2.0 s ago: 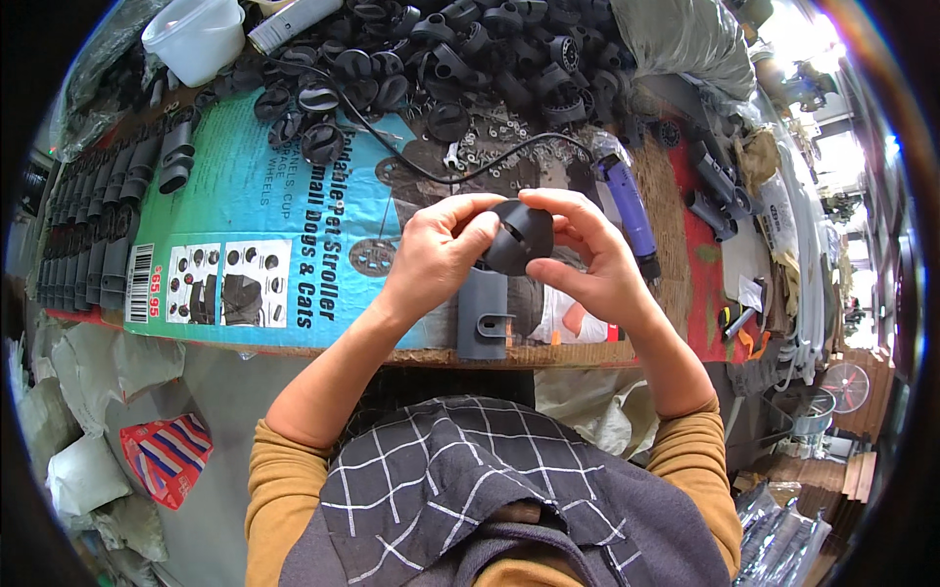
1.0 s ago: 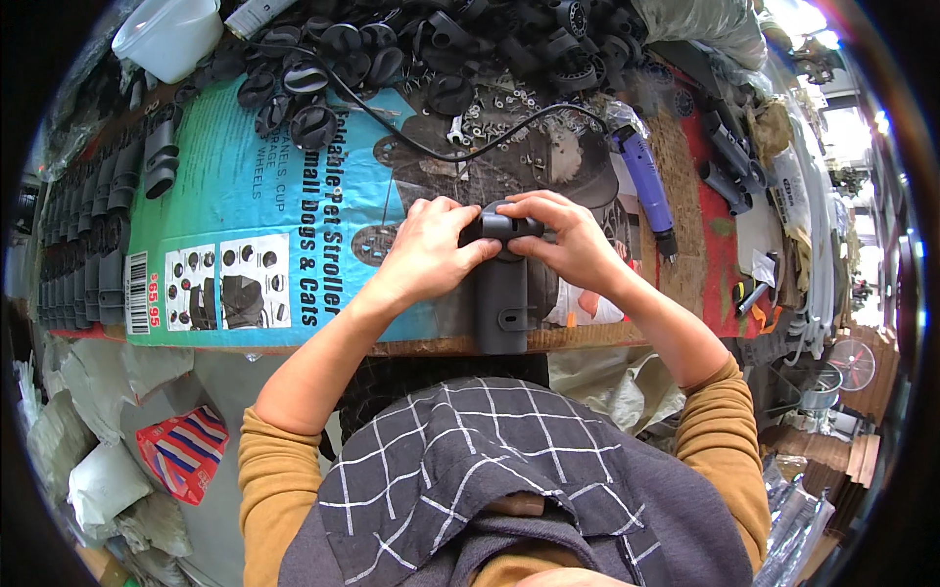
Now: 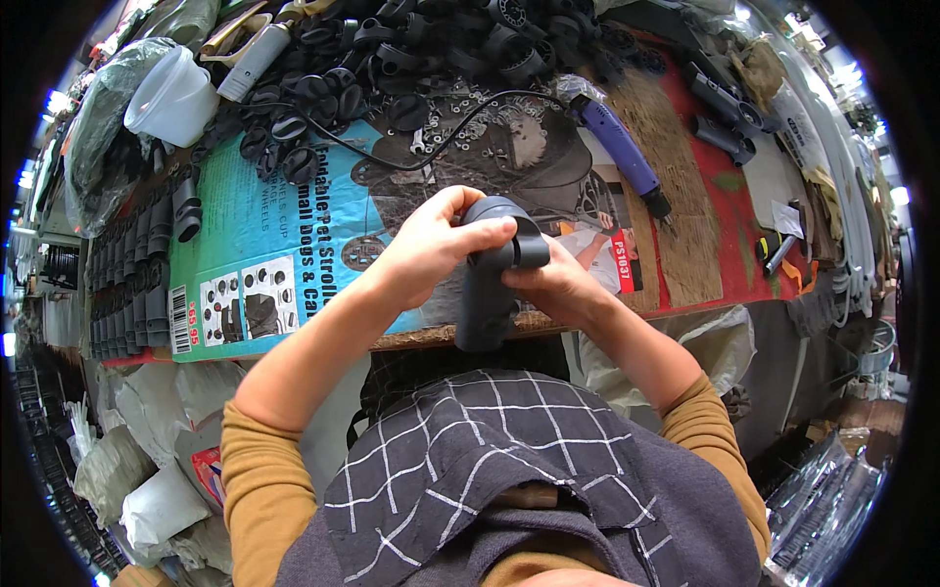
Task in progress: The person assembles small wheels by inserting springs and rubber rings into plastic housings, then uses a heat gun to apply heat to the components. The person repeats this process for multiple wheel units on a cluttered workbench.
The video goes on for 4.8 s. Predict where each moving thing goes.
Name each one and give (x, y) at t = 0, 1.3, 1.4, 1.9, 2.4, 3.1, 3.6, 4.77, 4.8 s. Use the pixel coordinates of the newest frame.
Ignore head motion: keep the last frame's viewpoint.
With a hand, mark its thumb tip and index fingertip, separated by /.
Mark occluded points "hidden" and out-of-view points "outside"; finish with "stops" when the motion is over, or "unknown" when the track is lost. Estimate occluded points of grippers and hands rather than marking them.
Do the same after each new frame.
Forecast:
dark grey tubular plastic housing: (486, 291) (468, 288) (469, 286) (462, 285) (462, 287) stops
small silver screw: hidden hidden hidden hidden (472, 193) (476, 210) (479, 223) stops
left hand: (510, 227)/(497, 212) (486, 250)/(452, 206) (485, 249)/(453, 204) (485, 249)/(460, 209) (485, 244)/(461, 203) (484, 243)/(461, 202) (485, 236)/(466, 211) (479, 237)/(472, 223) (479, 237)/(473, 223)
right hand: (504, 281)/(490, 224) (469, 215)/(468, 226) (465, 217)/(466, 229) (474, 147)/(476, 143) (471, 199)/(480, 198) (464, 224)/(470, 218) (477, 218)/(482, 215) (708, 146)/(612, 89) (703, 145)/(608, 85)

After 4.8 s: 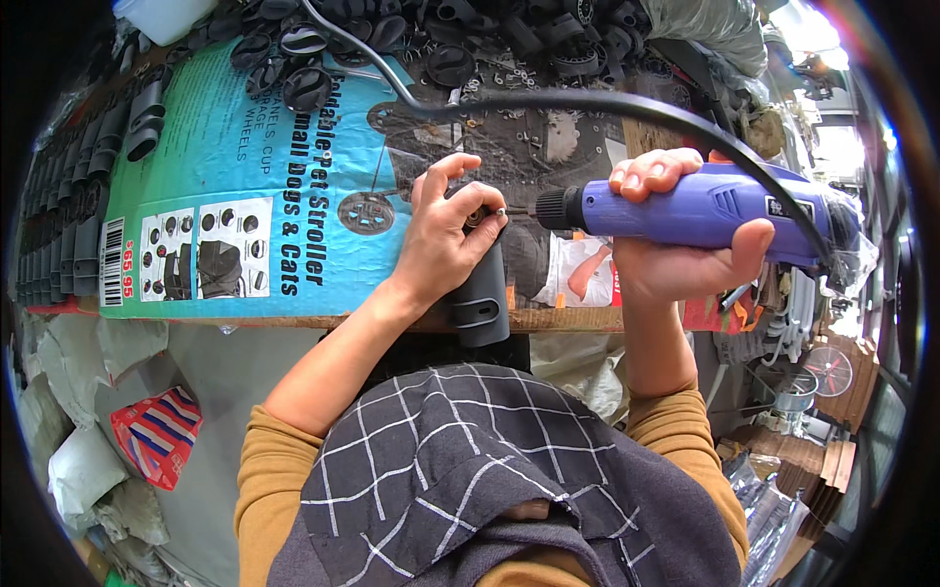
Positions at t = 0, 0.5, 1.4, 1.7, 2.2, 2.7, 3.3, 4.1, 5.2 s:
dark grey tubular plastic housing: (479, 282) (478, 283) (481, 285) (481, 281) (475, 274) (559, 235) (142, 121) hidden hidden
purple corded electric screwdriver: (698, 210) (679, 223) (618, 224) (610, 199) (713, 157) (649, 181) stops
dark grey tubular plastic housing: hidden hidden hidden hidden hidden hidden hidden (453, 231) (482, 251)
small silver screw: (501, 211) (502, 215) (482, 214) (484, 215) hidden hidden hidden hidden hidden
left hand: (498, 223)/(497, 207) (503, 225)/(498, 209) (489, 221)/(492, 178) (488, 221)/(493, 180) (494, 216)/(489, 180) (565, 165)/(564, 136) (212, 63)/(191, 61) (476, 259)/(434, 185) (498, 248)/(446, 169)
right hand: (776, 235)/(720, 148) (755, 276)/(695, 135) (622, 283)/(582, 130) (679, 301)/(590, 131) (743, 143)/(693, 98) (566, 212)/(565, 193) (737, 143)/(729, 138) (422, 45)/(439, 46) (547, 126)/(560, 106)

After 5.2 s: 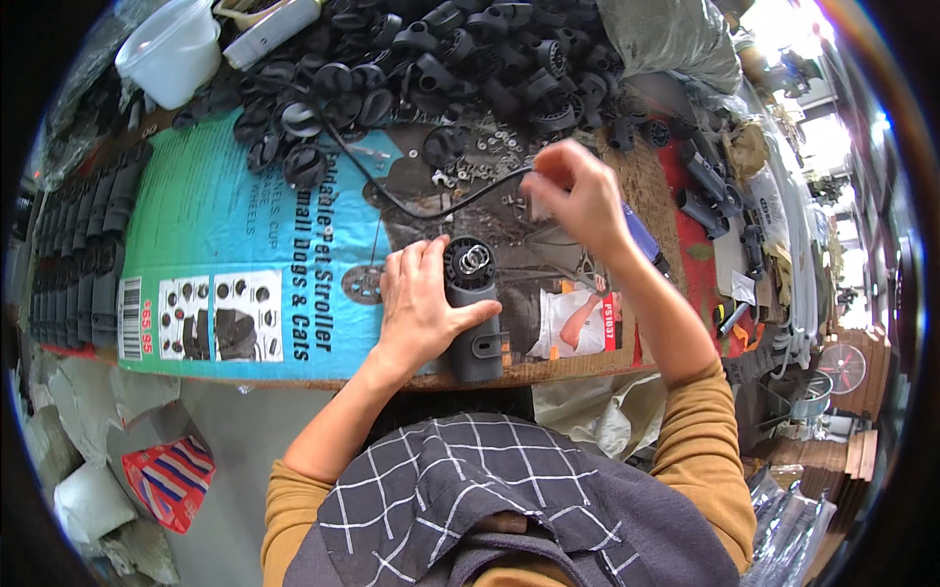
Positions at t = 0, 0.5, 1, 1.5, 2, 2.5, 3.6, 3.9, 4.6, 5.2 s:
dark grey tubular plastic housing: (474, 314) (475, 321) (475, 321) (474, 320) (474, 328) (479, 332) (489, 308) (481, 326) (470, 337) (471, 338)
black round plastic joint cap: hidden (528, 152) (534, 251) (478, 255) (472, 265) (488, 272) hidden hidden hidden hidden
left hand: (491, 308)/(439, 237) (494, 237)/(454, 189) (492, 291)/(449, 224) (475, 302)/(442, 238) (468, 285)/(447, 255) (494, 240)/(482, 254) (469, 282)/(423, 234) (481, 278)/(450, 241) (485, 298)/(470, 252) (487, 296)/(470, 252)
right hand: (528, 188)/(539, 166) (555, 162)/(544, 147) (541, 278)/(550, 242) (493, 265)/(482, 229) (482, 282)/(471, 248) (495, 284)/(497, 250) (454, 309)/(460, 276) (477, 253)/(471, 243) (490, 175)/(491, 167) (496, 181)/(499, 174)

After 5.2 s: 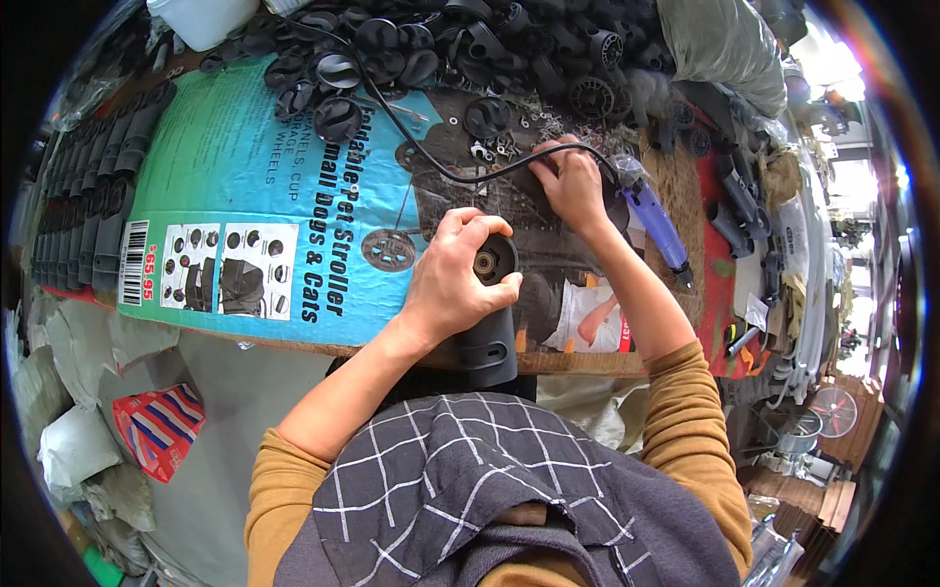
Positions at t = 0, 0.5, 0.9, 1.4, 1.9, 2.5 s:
purple corded electric screwdriver: (656, 226) (656, 226) (656, 226) (656, 226) (656, 226) (651, 200)
small silver screw: hidden hidden hidden hidden (546, 205) (524, 248)
left hand: (511, 278)/(500, 231) (514, 277)/(488, 219) (513, 273)/(488, 218) (534, 267)/(504, 218) (529, 260)/(516, 222) (527, 258)/(518, 247)
right hand: (533, 162)/(537, 156) (533, 164)/(542, 162) (494, 256)/(498, 253) (542, 152)/(547, 149) (543, 204)/(545, 207) (646, 221)/(668, 191)

